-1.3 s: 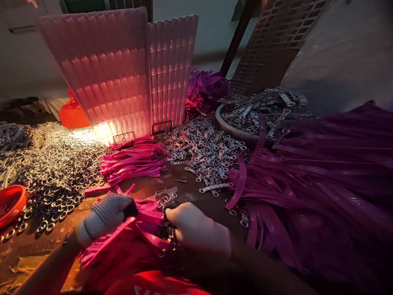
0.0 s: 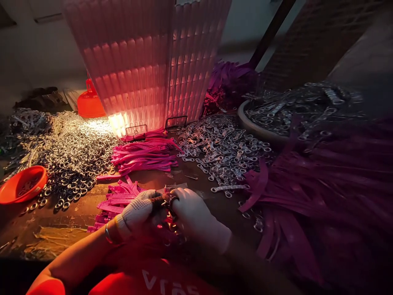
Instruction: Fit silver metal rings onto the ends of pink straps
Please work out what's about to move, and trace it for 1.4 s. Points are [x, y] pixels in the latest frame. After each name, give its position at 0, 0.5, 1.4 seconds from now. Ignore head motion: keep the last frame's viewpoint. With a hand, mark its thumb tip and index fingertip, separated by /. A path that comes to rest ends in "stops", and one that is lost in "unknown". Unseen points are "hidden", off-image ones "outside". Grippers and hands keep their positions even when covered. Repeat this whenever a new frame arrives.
silver metal clasp: [168, 202] [163, 194] [176, 193]
left hand: [168, 195]/[166, 210] [158, 187]/[157, 195] [113, 164]/[115, 162]
right hand: [176, 208]/[171, 205] [158, 203]/[160, 203] [176, 197]/[167, 198]

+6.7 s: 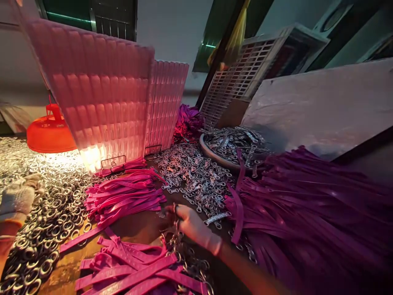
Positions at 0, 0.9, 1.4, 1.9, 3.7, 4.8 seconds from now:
handful of silver rings: hidden [77, 250] outside outside hidden hidden
pink strap: hidden hidden hidden hidden [129, 189] [140, 226]
silver metal clasp: [173, 216] [159, 199] [115, 265] [144, 252] [173, 233] [168, 256]
right hand: [166, 218]/[165, 211] [164, 203]/[153, 199] [123, 268]/[115, 269] [142, 255]/[132, 244] [175, 237]/[168, 238] [179, 262]/[172, 257]

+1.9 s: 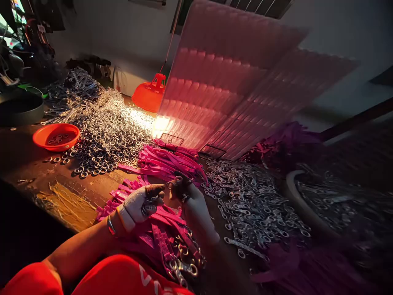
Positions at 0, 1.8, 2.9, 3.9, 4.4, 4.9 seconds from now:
handful of silver rings: [148, 208] hidden hidden hidden [135, 211] [152, 235]
pink strap: hidden [174, 159] [170, 183] [158, 251] stops
silver metal clasp: [174, 185] [196, 201] [184, 207] hidden hidden hidden
silver metal clasp: hidden hidden hidden hidden [224, 202] [176, 225]
left hand: [161, 188]/[164, 189] [200, 172]/[196, 172] [182, 208]/[179, 214] unknown
right hand: [173, 184]/[168, 178] [197, 204]/[189, 202] [189, 218]/[185, 213] [217, 197]/[222, 205] [228, 202]/[224, 201] [181, 227]/[172, 221]

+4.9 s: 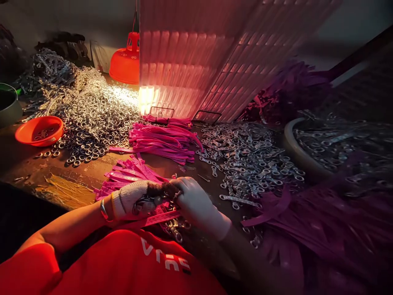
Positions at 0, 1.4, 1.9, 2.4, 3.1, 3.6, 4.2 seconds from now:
handful of silver rings: [143, 205] [107, 193] hidden hidden hidden hidden hidden
pink strap: hidden hidden hidden [168, 134] [172, 151] [169, 155] [164, 161]
silver metal clasp: [166, 193] [159, 223] [163, 201] [189, 175] [181, 166] [180, 168] [178, 179]
left hand: [164, 192]/[158, 200] [125, 173]/[126, 176] [160, 134]/[163, 136] [185, 136]/[184, 140] [182, 168]/[172, 174] [181, 173]/[175, 179] [175, 178]/[173, 186]
right hand: [172, 193]/[164, 190] [165, 235]/[166, 232] [169, 215]/[167, 215] [187, 179]/[179, 172] [185, 173]/[182, 179] [192, 175]/[183, 171] [186, 185]/[184, 183]

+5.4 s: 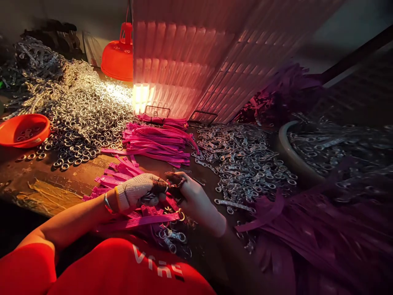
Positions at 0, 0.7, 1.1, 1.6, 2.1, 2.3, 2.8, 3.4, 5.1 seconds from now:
handful of silver rings: [147, 198] [161, 187] hidden hidden hidden hidden [134, 177] [155, 186] hidden
pink strap: hidden hidden [167, 138] [165, 145] [169, 158] [166, 161] [158, 218] stops
silver metal clasp: [168, 188] [179, 182] [183, 181] [175, 169] [169, 179] [165, 184] hidden hidden hidden
silver metal clasp: hidden hidden hidden hidden hidden hidden hidden [199, 160] [192, 180]
left hand: [168, 189]/[164, 197] [184, 173]/[179, 180] [184, 141]/[184, 142] [174, 161]/[167, 170] [173, 181]/[163, 187] [168, 186]/[162, 191] [151, 163]/[155, 165] [173, 172]/[170, 181] unknown
right hand: [171, 190]/[164, 179] [182, 188]/[179, 191] [183, 186]/[175, 180] [182, 183]/[174, 176] [177, 189]/[171, 184] [173, 192]/[168, 189] [194, 176]/[192, 174] [202, 166]/[200, 164] [189, 181]/[183, 178]

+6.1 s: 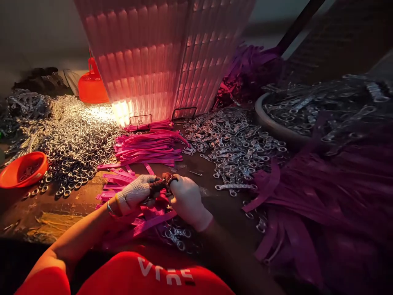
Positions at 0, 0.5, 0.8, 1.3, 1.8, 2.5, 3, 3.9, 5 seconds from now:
handful of silver rings: hidden hidden hidden [135, 187] [140, 199] [142, 196] [148, 201] hidden [149, 188]
pink strap: [149, 170] [148, 171] [146, 171] [157, 225] stops
silver metal clasp: [165, 182] [160, 189] [160, 192] hidden hidden hidden hidden hidden hidden
silver metal clasp: hidden hidden hidden [220, 160] [180, 188] hidden hidden hidden hidden
silver metal clasp: hidden hidden hidden hidden hidden hidden [235, 179] [154, 191] [159, 179]
left hand: [165, 188]/[160, 195] [160, 194]/[162, 199] [153, 193]/[156, 199] [141, 169]/[150, 174] [150, 186]/[161, 179] [149, 182]/[152, 178] [153, 181]/[162, 182] unknown
right hand: [173, 192]/[167, 188] [172, 196]/[167, 193] [170, 201]/[166, 197] [226, 167]/[219, 167] [187, 179]/[181, 172] [235, 172]/[233, 171] [231, 182]/[225, 179] [164, 193]/[148, 181] [158, 181]/[155, 177]

